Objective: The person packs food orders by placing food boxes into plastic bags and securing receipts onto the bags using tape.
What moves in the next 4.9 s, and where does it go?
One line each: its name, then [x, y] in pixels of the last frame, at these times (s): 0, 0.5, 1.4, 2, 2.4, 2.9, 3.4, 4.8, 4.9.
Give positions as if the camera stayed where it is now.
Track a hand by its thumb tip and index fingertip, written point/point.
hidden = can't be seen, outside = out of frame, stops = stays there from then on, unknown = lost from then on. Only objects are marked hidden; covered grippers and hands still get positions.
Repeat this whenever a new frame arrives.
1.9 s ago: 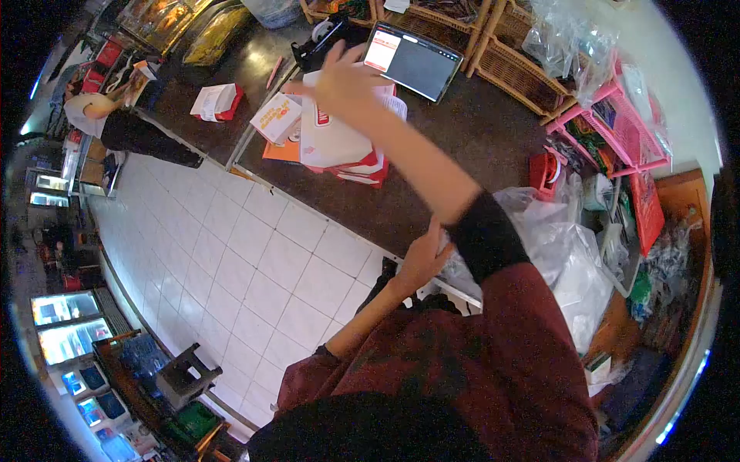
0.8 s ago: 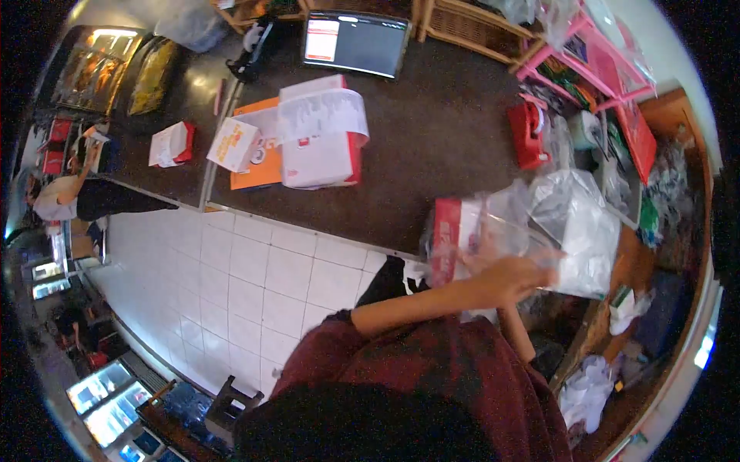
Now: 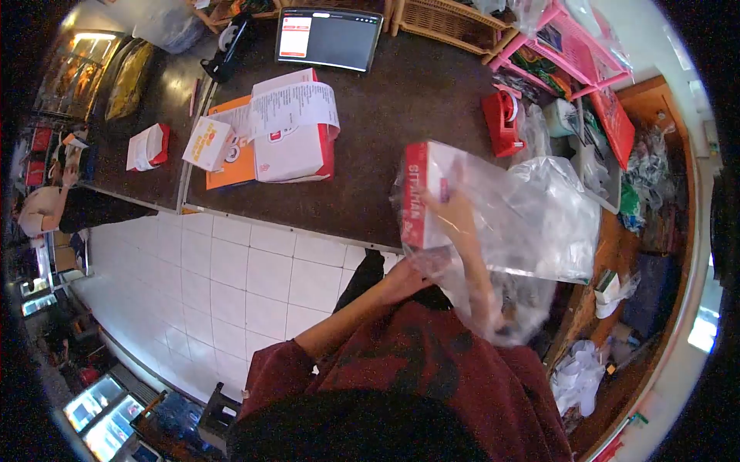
white and red food box: [437, 194] [428, 191] [454, 191] stops
white and red food box: [291, 139] [291, 139] [291, 139] [291, 139] [291, 139] [315, 136] [387, 180] [416, 186] [416, 186]
clear plastic bag: [480, 237] [447, 198] [389, 224] [396, 215] [397, 208] [436, 212] [447, 212] [471, 200] [465, 197]
long paper receipt: [296, 109] [296, 109] [325, 110] [390, 130] [401, 113] stops
left hand: [426, 251]/[444, 253] [381, 223]/[376, 209] [337, 121]/[319, 119] [388, 206]/[383, 182] [361, 241]/[346, 212] [297, 256]/[326, 228] [357, 213]/[334, 181] [410, 247]/[408, 246] [394, 256]/[396, 258]
right hand: [420, 199]/[454, 168] [415, 200]/[441, 168] [407, 62]/[356, 80] [389, 73]/[411, 60] [244, 135]/[264, 80] [293, 168]/[291, 101] [419, 253]/[424, 148] [349, 92]/[360, 99] [284, 110]/[318, 77]

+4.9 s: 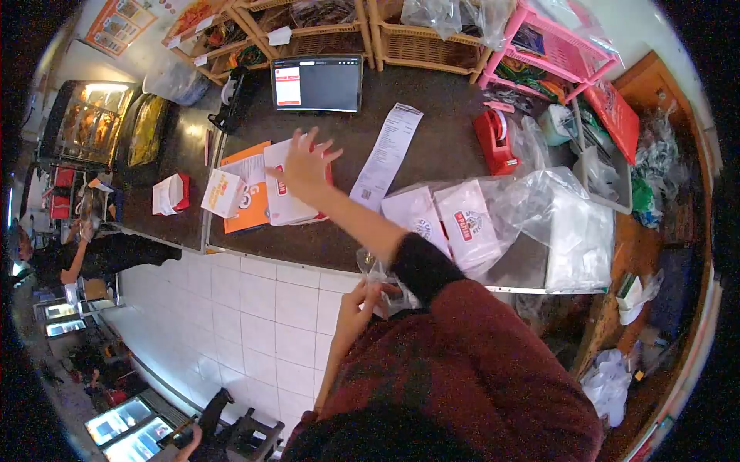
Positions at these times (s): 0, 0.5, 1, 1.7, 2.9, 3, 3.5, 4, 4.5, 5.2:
white and red food box: [293, 185] [304, 173] [429, 225] [470, 221] [470, 221] [470, 221] [470, 221] [470, 221] [496, 240] [470, 232]
white and red food box: [318, 202] [318, 202] [318, 202] [318, 202] [328, 185] [329, 178] [399, 241] [415, 225] [469, 259] [421, 216]
clear plastic bag: [439, 231] [427, 246] [449, 242] [523, 252] [432, 224] [432, 223] [428, 225] [462, 237] [592, 315] [479, 227]
left hand: [380, 290]/[385, 291] [391, 292]/[400, 294] [363, 211]/[378, 204] [448, 241]/[445, 211] [369, 306]/[381, 309] [361, 294]/[380, 302] [346, 225]/[352, 212] [393, 269]/[400, 239] [398, 170]/[391, 227] [414, 259]/[387, 184]
right hand: [277, 165]/[302, 132] [284, 201]/[286, 142] [434, 265]/[451, 192] [532, 231]/[534, 214] [307, 202]/[311, 148] [308, 194]/[316, 138] [399, 287]/[420, 208] [390, 239]/[424, 198] [614, 233]/[626, 225] [496, 261]/[515, 213]

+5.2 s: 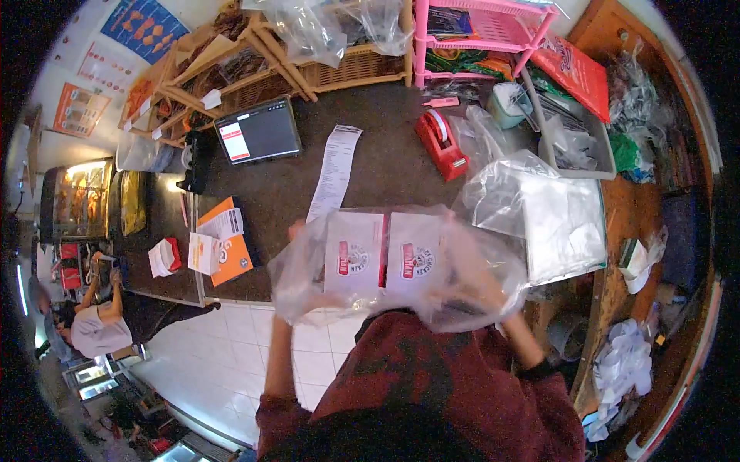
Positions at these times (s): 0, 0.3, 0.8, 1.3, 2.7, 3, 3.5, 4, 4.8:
white and red food box: [416, 252] [425, 229] [425, 229] [425, 229] [446, 214] [463, 226] [448, 217] stops
white and red food box: [354, 252] [364, 240] [364, 240] [364, 240] [407, 264] [406, 274] [386, 259] stops
clear plastic bag: [391, 263] [399, 252] [407, 257] [393, 255] [414, 243] [429, 245] [435, 232] [433, 230] [421, 226]
thin black cable tie: hidden hidden hidden hidden hidden hidden hidden [549, 78] [427, 240]
left hand: [345, 298]/[307, 234] [405, 270]/[406, 241] [415, 272]/[425, 254] [391, 271]/[401, 238] [354, 251]/[369, 242] [412, 259]/[388, 222] [415, 255]/[421, 229] [418, 250]/[418, 239] [422, 236]/[410, 234]
right hand: [440, 282]/[449, 229] [433, 255]/[430, 238] [432, 250]/[429, 201] [415, 288]/[380, 283] [418, 234]/[404, 210] [405, 249]/[400, 217] [531, 74]/[532, 76] [549, 77]/[549, 78] [428, 253]/[428, 242]

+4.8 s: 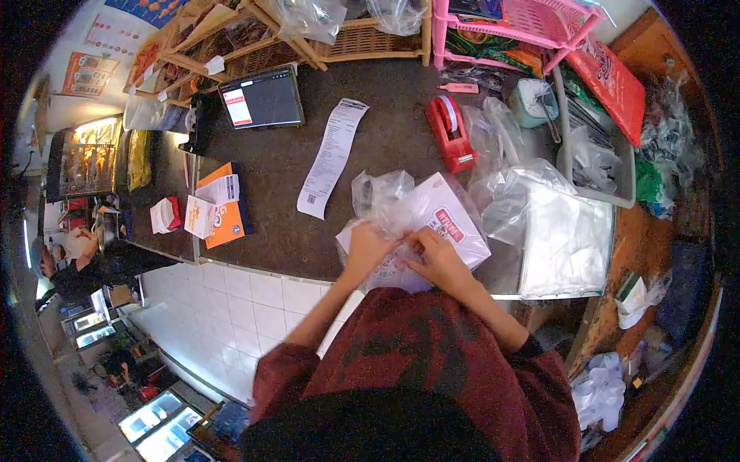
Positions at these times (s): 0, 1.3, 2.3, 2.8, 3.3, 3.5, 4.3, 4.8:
clear plastic bag: [407, 225] [396, 236] [405, 231] [402, 232] [407, 229] [411, 225] [412, 240] [412, 240]
long paper receipt: [332, 158] [332, 158] [332, 158] [332, 158] [332, 158] [332, 158] [346, 150] [433, 135]
thin black cable tie: [410, 243] [422, 262] [422, 259] [422, 259] [422, 256] hidden hidden hidden
left hand: [407, 236]/[395, 231] [405, 252]/[401, 240] [403, 258]/[405, 241] [403, 259]/[404, 248] [406, 257]/[407, 244] [399, 244]/[396, 225] [354, 132]/[331, 120] [446, 123]/[361, 36]
right hand: [409, 256]/[411, 245] [423, 246]/[418, 243] [421, 246]/[418, 241] [423, 245]/[421, 241] [424, 243]/[423, 240] [435, 226]/[434, 224] [464, 138]/[466, 135] [504, 165]/[505, 162]

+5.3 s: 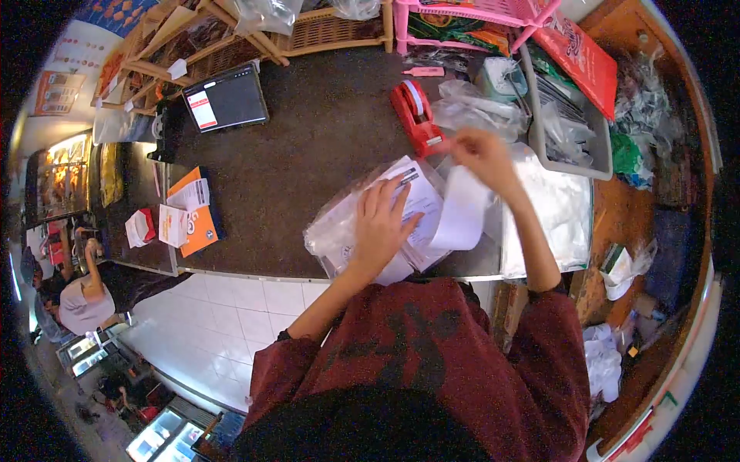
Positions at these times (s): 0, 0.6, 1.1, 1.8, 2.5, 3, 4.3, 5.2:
white and red food box: [410, 214] [410, 214] [410, 214] [410, 214] [454, 246] hidden hidden hidden
white and red food box: [347, 237] [347, 237] [347, 237] [347, 237] [395, 275] [681, 342] hidden hidden
clear plastic bag: [368, 225] [368, 225] [368, 225] [368, 225] [405, 247] [693, 346] hidden hidden
long paper receipt: [434, 214] [436, 215] [444, 216] [444, 216] [456, 253] hidden hidden hidden
clear plastic bag: hidden hidden hidden hidden hidden hidden [557, 223] [684, 335]
left hand: [415, 215]/[408, 186] [422, 224]/[412, 190] [437, 105]/[433, 100] [431, 187]/[426, 182] [402, 216]/[382, 203] unknown
right hand: [447, 148]/[447, 150] [430, 184]/[454, 186] [438, 127]/[435, 131] [544, 183]/[538, 172] [492, 231]/[496, 222] [700, 312]/[699, 311] [558, 249]/[560, 240] unknown

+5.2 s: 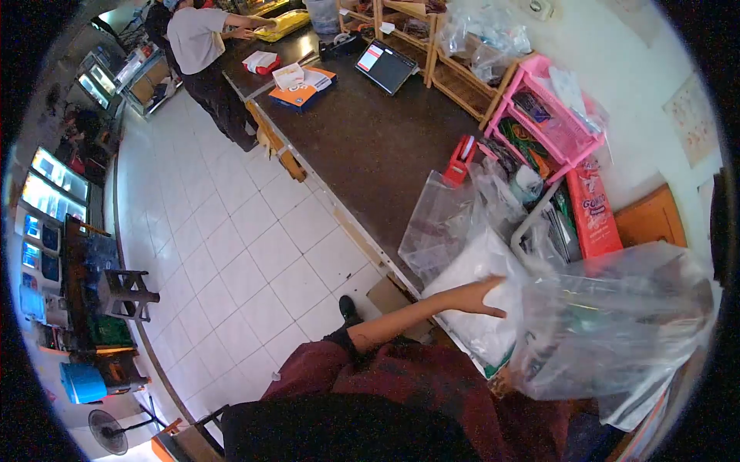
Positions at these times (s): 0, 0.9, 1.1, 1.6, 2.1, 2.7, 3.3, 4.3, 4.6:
clear plastic bag: [607, 323] [347, 179] [349, 163] [347, 120] [326, 103] [325, 96] [339, 120] [323, 136] [320, 132]
small white box with orange print: [289, 76] [289, 76] [289, 76] [289, 76] [289, 76] [289, 76] [285, 70] [358, 85] [358, 85]
short paper receipt: [316, 80] [316, 80] [316, 80] [316, 80] [316, 80] [316, 80] [316, 80] [305, 114] [315, 111]
left hand: [498, 320]/[507, 275] [280, 177]/[289, 175] [278, 163]/[286, 164] [297, 120]/[298, 124] [265, 103]/[257, 104] [287, 94]/[290, 87] [302, 123]/[307, 119] [288, 145]/[303, 147] [294, 139]/[302, 144]
right hand: [661, 301]/[658, 275] [456, 151]/[452, 153] [442, 120]/[440, 123] [405, 108]/[413, 104] [406, 92]/[411, 94] [373, 66]/[382, 61] [273, 73]/[288, 56] [316, 109]/[317, 109] [330, 96]/[329, 84]

